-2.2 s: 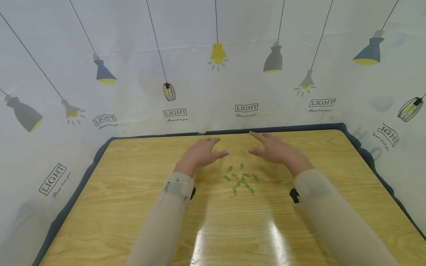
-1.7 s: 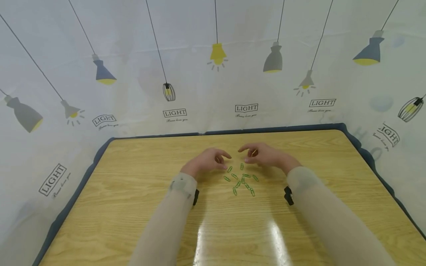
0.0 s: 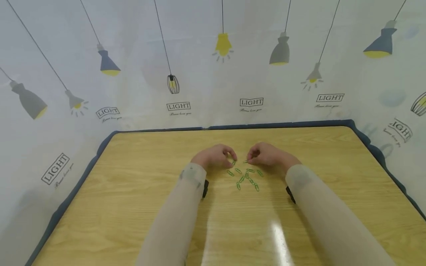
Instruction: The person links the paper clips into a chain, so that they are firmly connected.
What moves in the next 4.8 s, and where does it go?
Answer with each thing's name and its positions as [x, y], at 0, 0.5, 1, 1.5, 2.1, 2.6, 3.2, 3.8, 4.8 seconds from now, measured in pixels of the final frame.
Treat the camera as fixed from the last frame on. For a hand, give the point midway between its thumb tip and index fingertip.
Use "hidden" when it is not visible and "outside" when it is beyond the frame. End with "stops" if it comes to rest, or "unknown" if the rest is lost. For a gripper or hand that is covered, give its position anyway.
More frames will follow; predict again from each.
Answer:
green paper clip: [234, 163] [231, 160] [230, 157] [229, 149] [233, 147] [234, 146] [234, 144] hidden hidden
green paper clip: [246, 162] [245, 161] [249, 154] [249, 142] [243, 146] [237, 145] stops
left hand: [234, 163] [232, 161] [229, 154] [229, 142] [233, 145] [234, 144] [232, 141] [238, 144] [233, 145]
right hand: [247, 160] [247, 159] [249, 153] [248, 140] [244, 145] [238, 143] [241, 142] [240, 143] [247, 145]

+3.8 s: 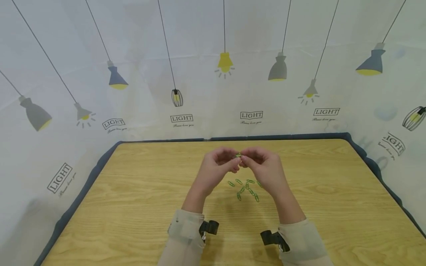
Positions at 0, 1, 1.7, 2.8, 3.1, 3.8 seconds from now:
green paper clip: [260, 184] [260, 184] [260, 184] [259, 184] [260, 169] [248, 162]
right hand: [241, 155] [248, 157] [256, 179] [259, 179] [260, 167] [251, 161]

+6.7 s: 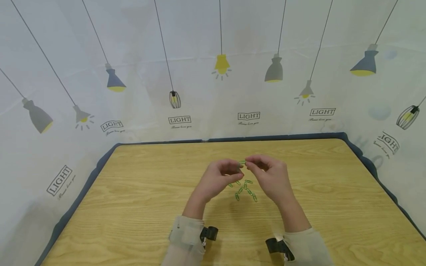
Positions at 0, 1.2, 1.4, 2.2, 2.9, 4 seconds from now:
left hand: [242, 169] [238, 163] stops
right hand: [245, 161] [243, 159] [244, 155] [247, 153] [247, 176] [248, 178]

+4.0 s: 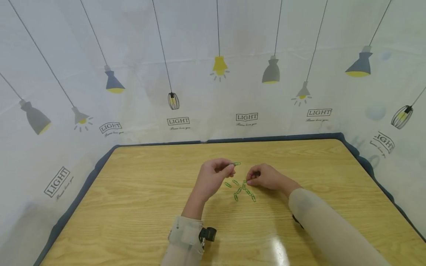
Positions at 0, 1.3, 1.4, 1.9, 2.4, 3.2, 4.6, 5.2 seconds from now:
green paper clip: [246, 182] [246, 182] [248, 179] [251, 155] [248, 159] [235, 160] stops
right hand: [246, 179] [247, 177] [248, 173] [249, 156] [248, 158] [237, 158] stops

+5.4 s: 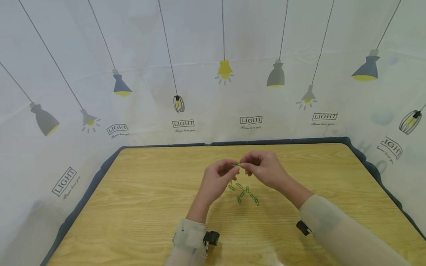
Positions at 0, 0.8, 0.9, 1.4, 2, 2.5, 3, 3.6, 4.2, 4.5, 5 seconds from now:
green paper clip: [238, 165] [240, 167] [240, 167] [240, 165] [238, 167] [238, 166] [239, 167] [238, 167] [244, 167] stops
green paper clip: [256, 202] [256, 202] [256, 202] [256, 202] [256, 202] [256, 202] [257, 199] [255, 167] [248, 160] [248, 162] [246, 163]
right hand: [240, 164] [242, 166] [242, 166] [242, 164] [254, 178] [254, 195] [255, 196] [255, 166] [248, 159] stops

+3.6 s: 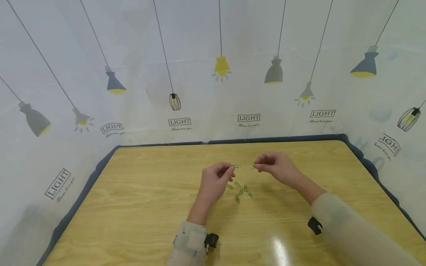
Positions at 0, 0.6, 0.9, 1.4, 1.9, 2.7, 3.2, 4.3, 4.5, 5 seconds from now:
green paper clip: [254, 166] [246, 160] [247, 162] [244, 163] [244, 162] [237, 160] [236, 160] stops
right hand: [253, 164] [246, 157] [248, 158] [246, 160] [245, 160] [241, 156] [238, 159] [249, 191] stops

